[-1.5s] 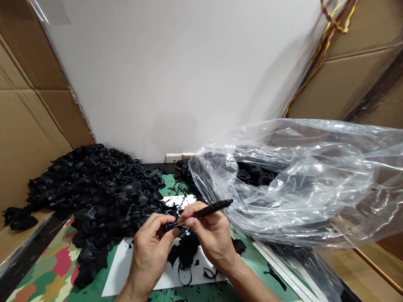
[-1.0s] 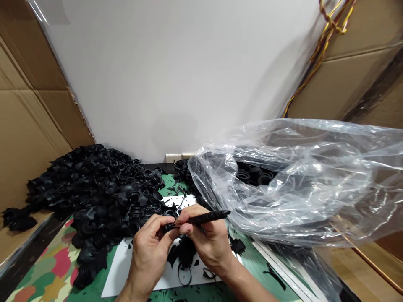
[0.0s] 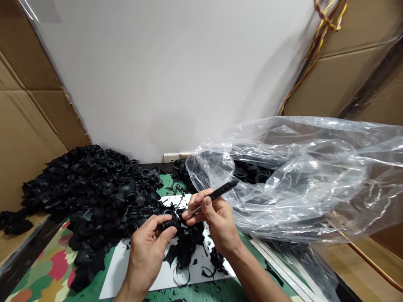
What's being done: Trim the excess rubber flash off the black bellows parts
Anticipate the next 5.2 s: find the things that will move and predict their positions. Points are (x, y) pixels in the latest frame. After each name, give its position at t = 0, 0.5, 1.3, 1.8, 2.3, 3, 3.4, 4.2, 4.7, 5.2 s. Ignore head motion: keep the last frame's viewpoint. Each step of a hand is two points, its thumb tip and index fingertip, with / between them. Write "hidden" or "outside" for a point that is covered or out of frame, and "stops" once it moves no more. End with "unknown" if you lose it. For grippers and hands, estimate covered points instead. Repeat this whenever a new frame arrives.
black-handled trimming tool: (215, 195) (213, 206) (201, 219) (205, 205) (202, 215) (218, 211) (210, 212) (202, 220) (206, 219) (202, 222)
left hand: (174, 225)/(173, 218) (173, 226)/(167, 222) (175, 227)/(169, 224) (173, 227)/(169, 225) (176, 228)/(170, 225) (175, 229)/(171, 226) stops
right hand: (204, 197)/(197, 202) (198, 211)/(187, 210) (180, 225)/(177, 223) (186, 210)/(185, 216) (183, 224)/(178, 222) (195, 209)/(191, 210) (189, 219)/(184, 220) (183, 224)/(177, 226) (186, 226)/(180, 226) (183, 227)/(177, 229)

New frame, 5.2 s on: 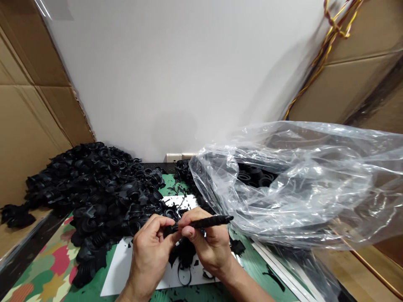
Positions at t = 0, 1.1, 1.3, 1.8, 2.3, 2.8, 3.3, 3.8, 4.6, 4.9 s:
black-handled trimming tool: (207, 222) (211, 218) (208, 220) (211, 228) (217, 208) (207, 218) (205, 221) (221, 209) (211, 193) (185, 212)
left hand: (184, 227)/(176, 227) (182, 227)/(175, 227) (184, 229)/(176, 228) (182, 230)/(178, 230) (179, 230)/(174, 226) (184, 228)/(176, 230) (183, 229)/(176, 230) (181, 231)/(176, 230) (177, 227)/(169, 220) (176, 227)/(168, 219)
right hand: (188, 227)/(181, 228) (192, 225)/(185, 223) (188, 227)/(182, 226) (192, 221)/(186, 225) (199, 211)/(194, 211) (189, 226)/(183, 226) (188, 226)/(181, 230) (201, 209)/(196, 213) (200, 196)/(196, 204) (178, 223)/(182, 228)

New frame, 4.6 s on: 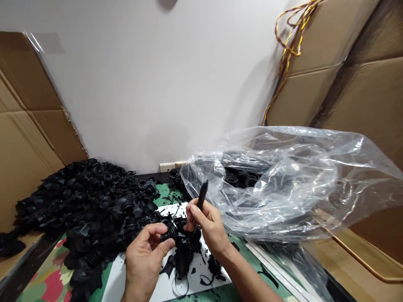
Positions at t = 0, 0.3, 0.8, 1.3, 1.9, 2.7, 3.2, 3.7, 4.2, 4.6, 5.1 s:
black-handled trimming tool: (201, 200) (179, 221) (184, 214) (184, 213) (183, 214) (201, 198) (174, 217) (177, 215) (208, 204) (199, 222) (200, 218)
black rubber bellows: (167, 234) (166, 233) (168, 230) (166, 230) (166, 230) (166, 230) (162, 230) (164, 228) (160, 239) (161, 239) (166, 237)
left hand: (172, 237)/(164, 231) (172, 237)/(163, 230) (168, 235)/(159, 225) (167, 234)/(159, 225) (167, 233)/(164, 222) (164, 232)/(160, 227) (168, 233)/(165, 226) (167, 234)/(164, 225) (166, 236)/(165, 233) (167, 236)/(167, 234) (167, 237)/(170, 235)
right hand: (191, 203)/(189, 212) (172, 233)/(177, 237) (174, 225)/(181, 229) (174, 227)/(181, 229) (172, 229)/(180, 230) (192, 206)/(186, 210) (172, 226)/(180, 234) (172, 227)/(180, 231) (194, 212)/(188, 211) (179, 234)/(177, 231) (176, 231)/(175, 234)

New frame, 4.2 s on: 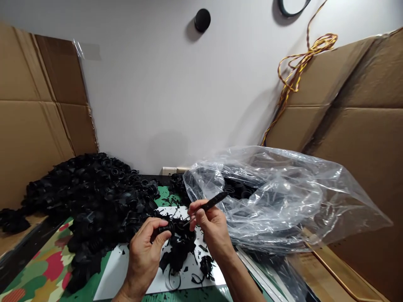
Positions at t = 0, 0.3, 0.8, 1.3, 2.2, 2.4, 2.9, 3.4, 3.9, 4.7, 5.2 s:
black-handled trimming tool: (210, 204) (201, 217) (201, 215) (189, 208) (250, 167) (254, 171) (260, 180) (206, 212) (202, 221) (190, 218) (197, 214)
black rubber bellows: (162, 231) (163, 232) (168, 230) (177, 223) hidden hidden hidden hidden hidden hidden hidden
black rubber bellows: (176, 255) (176, 255) (176, 255) (176, 255) (185, 243) (186, 241) (177, 229) (175, 218) (174, 218) (176, 220) (179, 229)
left hand: (168, 229)/(167, 227) (168, 230)/(168, 228) (169, 230)/(171, 228) (175, 227)/(175, 217) (181, 226)/(187, 230) (187, 234)/(187, 241) (179, 232)/(172, 235) (177, 217)/(174, 218) (179, 223)/(177, 222) (178, 222)/(176, 227) (179, 233)/(184, 220)
right hand: (198, 209)/(190, 209) (183, 225)/(180, 224) (180, 222)/(178, 226) (188, 216)/(183, 220) (256, 175)/(255, 174) (258, 178)/(260, 180) (253, 187)/(245, 194) (190, 214)/(189, 212) (188, 219)/(185, 220) (185, 219)/(186, 226) (185, 220)/(185, 225)

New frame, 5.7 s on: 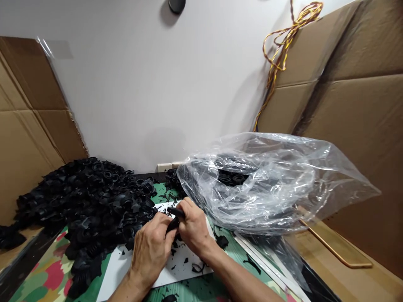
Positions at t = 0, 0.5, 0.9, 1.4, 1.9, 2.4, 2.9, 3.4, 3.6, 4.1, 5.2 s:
black-handled trimming tool: (177, 213) (192, 201) (180, 216) (178, 216) (175, 210) (175, 207) (182, 206) (175, 223) (180, 222) (187, 216) (182, 213)
black rubber bellows: (173, 224) (162, 223) (167, 219) (172, 226) (167, 230) (166, 229) (163, 232) (162, 229) (172, 229) (168, 218) (166, 222)
left hand: (172, 231)/(176, 232) (166, 226)/(166, 215) (173, 223)/(172, 209) (165, 224)/(172, 227) (167, 231)/(171, 231) (169, 233)/(172, 232) (165, 237)/(164, 226) (167, 230)/(166, 220) (173, 234)/(178, 224) (164, 207)/(160, 208) (174, 224)/(164, 214)
right hand: (185, 209)/(182, 214) (187, 200)/(181, 201) (175, 214)/(168, 214) (177, 219)/(179, 225) (170, 219)/(174, 222) (171, 218)/(172, 220) (176, 208)/(176, 214) (171, 224)/(170, 229) (180, 217)/(179, 220) (176, 214)/(174, 207) (170, 217)/(168, 218)

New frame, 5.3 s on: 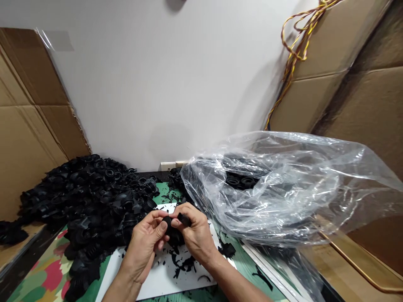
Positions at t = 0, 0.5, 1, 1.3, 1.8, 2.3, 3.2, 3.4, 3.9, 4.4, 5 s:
black-handled trimming tool: (184, 220) (179, 219) (197, 194) (193, 206) (198, 208) (201, 203) (183, 219) (184, 216) (187, 215) (203, 207) (200, 211)
black rubber bellows: (170, 226) (167, 224) (191, 282) (162, 230) (160, 227) (157, 227) (165, 230) (165, 229) (160, 233) (164, 233) (164, 234)
left hand: (170, 221)/(166, 216) (172, 219)/(168, 219) (191, 260)/(183, 271) (164, 223)/(166, 217) (158, 221)/(163, 216) (151, 219)/(161, 215) (174, 238)/(165, 221) (172, 236)/(164, 221) (167, 231)/(163, 227) (170, 234)/(167, 230) (170, 236)/(168, 232)
right hand: (174, 220)/(172, 224) (169, 216)/(179, 225) (187, 202)/(187, 208) (188, 203)/(183, 202) (182, 208)/(181, 215) (191, 202)/(179, 215) (168, 229)/(171, 236) (170, 225)/(176, 233) (175, 215)/(177, 231) (190, 211)/(183, 212) (182, 219)/(179, 220)

